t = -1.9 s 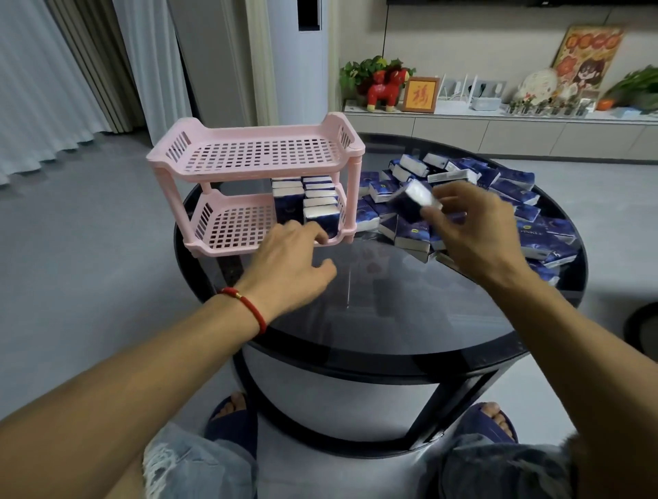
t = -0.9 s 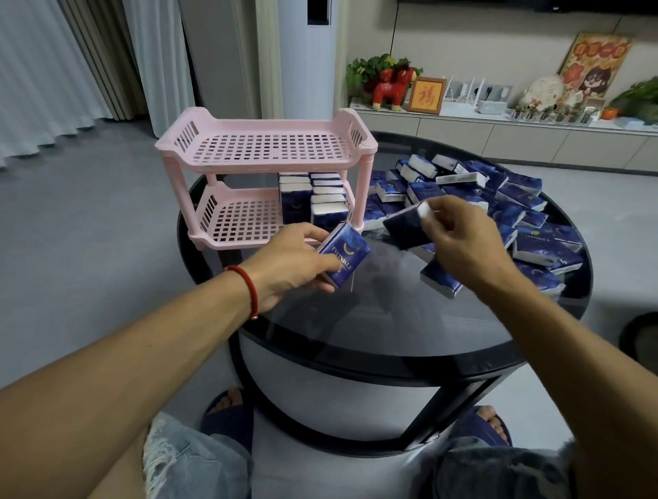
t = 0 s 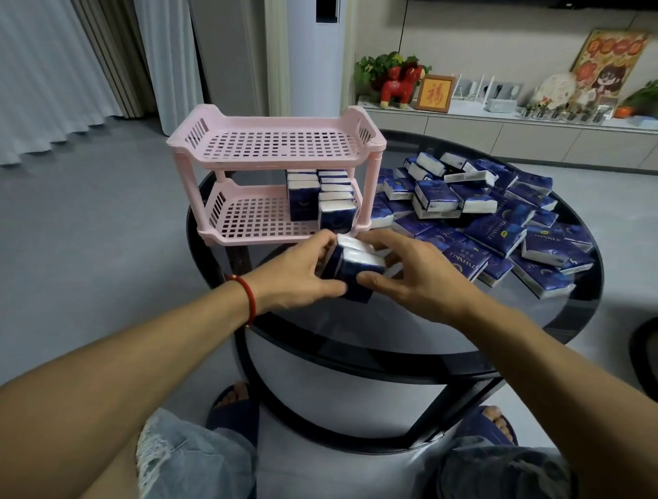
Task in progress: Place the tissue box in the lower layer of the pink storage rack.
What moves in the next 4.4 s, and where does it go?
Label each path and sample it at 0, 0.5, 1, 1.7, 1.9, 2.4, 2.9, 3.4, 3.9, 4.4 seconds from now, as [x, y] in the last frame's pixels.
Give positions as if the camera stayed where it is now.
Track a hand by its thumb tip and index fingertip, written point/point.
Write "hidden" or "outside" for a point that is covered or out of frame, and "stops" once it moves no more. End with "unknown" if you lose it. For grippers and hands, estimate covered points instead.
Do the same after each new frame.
blue tissue pack: [347, 252] [330, 228] [295, 188] [301, 188] stops
blue tissue pack: [360, 274] [321, 254] [288, 209] [302, 208] [301, 207] [302, 208] [302, 207] [303, 208] [303, 208] [310, 199]
blue tissue pack: [465, 259] [465, 259] [465, 259] [465, 259] [465, 259] hidden hidden hidden hidden [470, 282]
left hand: [347, 289]/[347, 249] [327, 274]/[330, 229] [295, 224]/[281, 185] [304, 228]/[304, 195] [310, 229]/[309, 192] [299, 237]/[292, 182] [299, 238]/[308, 185] [298, 240]/[306, 185] [308, 239]/[304, 182] [304, 268]/[291, 210]
right hand: [359, 275]/[358, 236] [336, 248]/[348, 217] [347, 226]/[371, 200] [344, 228]/[348, 200] [347, 230]/[347, 202] [346, 223]/[345, 194] [345, 228]/[339, 185] [359, 236]/[349, 198] [358, 236]/[356, 200] [449, 266]/[443, 241]

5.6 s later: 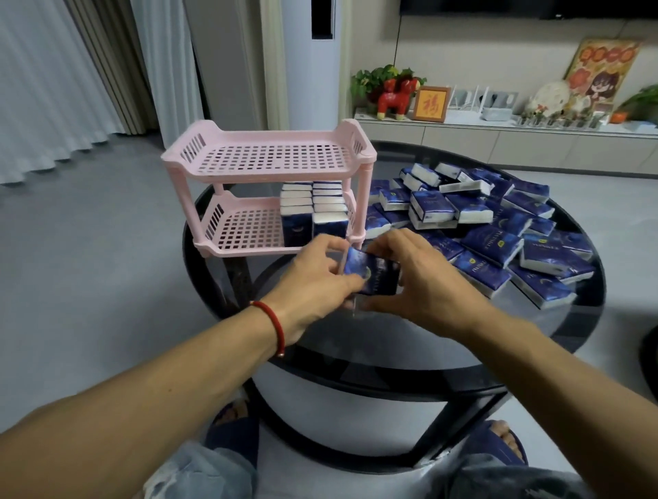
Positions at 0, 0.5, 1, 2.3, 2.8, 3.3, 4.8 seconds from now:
blue tissue pack: [370, 273] [288, 225] [301, 233] stops
blue tissue pack: [444, 247] [444, 247] [444, 247] [434, 256] [385, 273] [377, 276] [284, 260]
blue tissue pack: [481, 273] [481, 273] [481, 273] [481, 273] [481, 273] [473, 277] [310, 240]
left hand: [362, 283]/[353, 253] [274, 226]/[287, 195] [288, 237]/[306, 213] [287, 253]/[289, 213] [383, 268]/[396, 277] [366, 263]/[362, 254] [277, 250]/[286, 236]
right hand: [355, 306]/[369, 257] [354, 213]/[359, 216] [363, 217]/[370, 228] [430, 289]/[423, 263] [382, 283]/[377, 272] [472, 294]/[481, 275] [320, 239]/[321, 246]

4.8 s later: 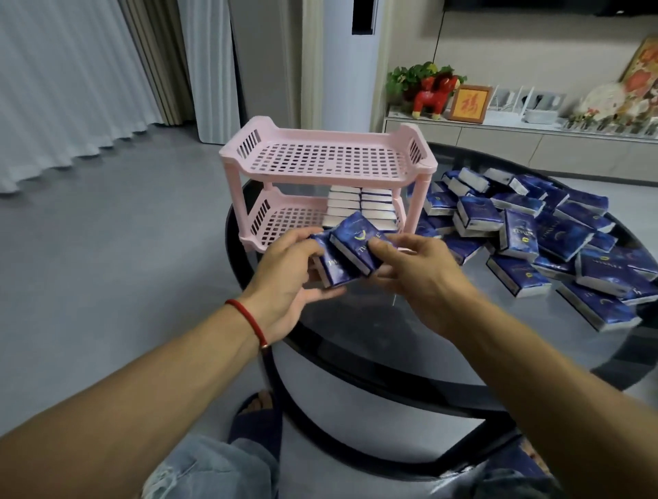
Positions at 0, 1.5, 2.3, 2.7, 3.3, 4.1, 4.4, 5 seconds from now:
blue tissue pack: [331, 261] [314, 188] [318, 181] stops
blue tissue pack: [360, 243] [315, 202] [314, 194] [315, 191] stops
blue tissue pack: [518, 275] [518, 275] [518, 275] [518, 275] [516, 270] [443, 286] [433, 280] [425, 268]
blue tissue pack: [519, 235] [519, 235] [519, 235] [519, 235] [519, 235] [511, 270] [495, 278] [486, 261]
left hand: [323, 250]/[331, 236] [317, 221]/[315, 193] [325, 210]/[317, 188] [306, 206]/[304, 192] [329, 232]/[338, 216] [437, 293]/[430, 259] [427, 288]/[427, 256] [398, 272]/[423, 252]
right hand: [368, 242]/[366, 248] [410, 211]/[407, 212] [407, 214]/[405, 218] [400, 210]/[402, 213] [502, 291]/[509, 270] [499, 280]/[518, 262] [478, 304]/[491, 274] [512, 256]/[485, 254]

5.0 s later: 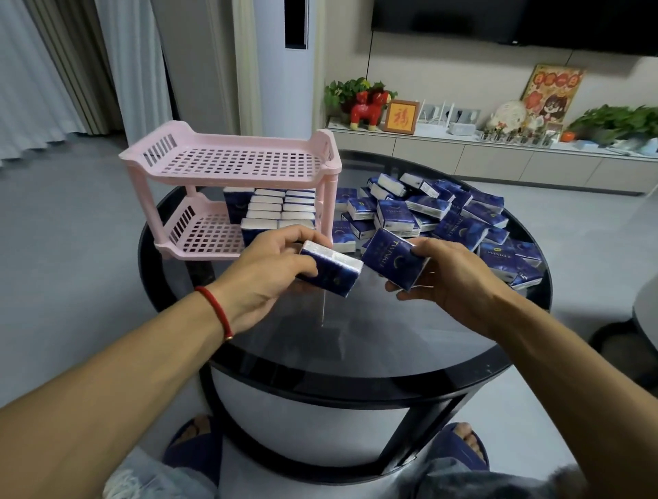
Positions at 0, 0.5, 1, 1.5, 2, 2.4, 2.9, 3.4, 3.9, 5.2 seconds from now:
blue tissue pack: [330, 269] [307, 282] [234, 269] [232, 280] [210, 207] [230, 196] stops
blue tissue pack: [395, 258] [337, 253] [278, 265] [253, 263] [211, 227] [232, 212] [236, 212] [236, 212] stops
blue tissue pack: [395, 214] [395, 214] [395, 214] [395, 214] [395, 214] [395, 214] [395, 214] [395, 214] [395, 214] [329, 276]
left hand: [311, 275]/[331, 253] [287, 286]/[301, 280] [243, 271]/[247, 249] [237, 280]/[237, 247] [216, 241]/[204, 207] [228, 229]/[222, 197] [235, 226]/[233, 215] [241, 233]/[237, 223] [231, 239]/[223, 216] [322, 270]/[331, 264]
right hand: [413, 252]/[392, 252] [352, 249]/[334, 247] [294, 241]/[284, 264] [242, 243]/[264, 238] [324, 226]/[333, 228] [312, 219]/[319, 219] [318, 215]/[317, 218] [320, 220]/[318, 220] [366, 264]/[359, 265] [383, 241]/[388, 217]

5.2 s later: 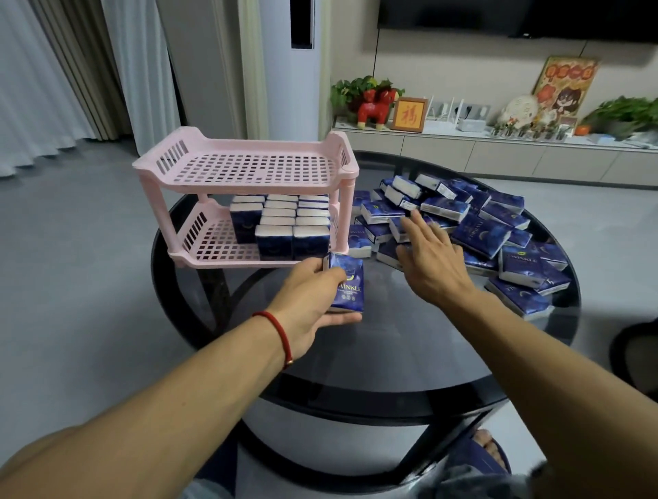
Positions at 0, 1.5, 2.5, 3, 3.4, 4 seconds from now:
blue tissue pack: [344, 283] [294, 259] [242, 216] [245, 212] stops
blue tissue pack: [403, 228] [295, 287] [241, 234] [246, 231] [253, 225] [248, 226]
left hand: [340, 278]/[349, 272] [294, 308]/[297, 264] [260, 248]/[240, 215] [255, 248]/[239, 214] [253, 243]/[243, 205] [262, 252]/[256, 212]
right hand: [400, 246]/[405, 220] [302, 266]/[300, 257] [333, 221]/[332, 217] [334, 223]/[336, 221] [333, 225]/[334, 222] [332, 236]/[336, 223]

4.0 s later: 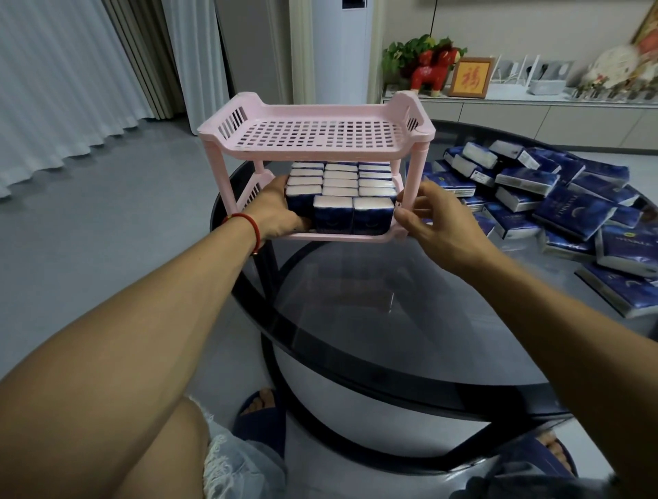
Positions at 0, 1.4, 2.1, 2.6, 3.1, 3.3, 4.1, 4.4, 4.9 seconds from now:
blue tissue pack: [484, 223] [350, 228] [295, 213] [302, 212] [299, 214] [298, 214] [304, 212] stops
left hand: [317, 226]/[311, 185] [344, 236]/[325, 218] [289, 212]/[296, 181] [306, 215]/[297, 210] [311, 224]/[294, 195] [323, 230]/[299, 194] [319, 236]/[289, 193] [335, 237]/[319, 192] [484, 287]/[493, 261]
right hand: [394, 210]/[399, 196] [392, 223]/[371, 235] [391, 232]/[413, 197] [384, 236]/[392, 209] [385, 224]/[393, 217] [377, 222]/[390, 218] [401, 242]/[414, 218] [464, 258]/[464, 236] [593, 296]/outside

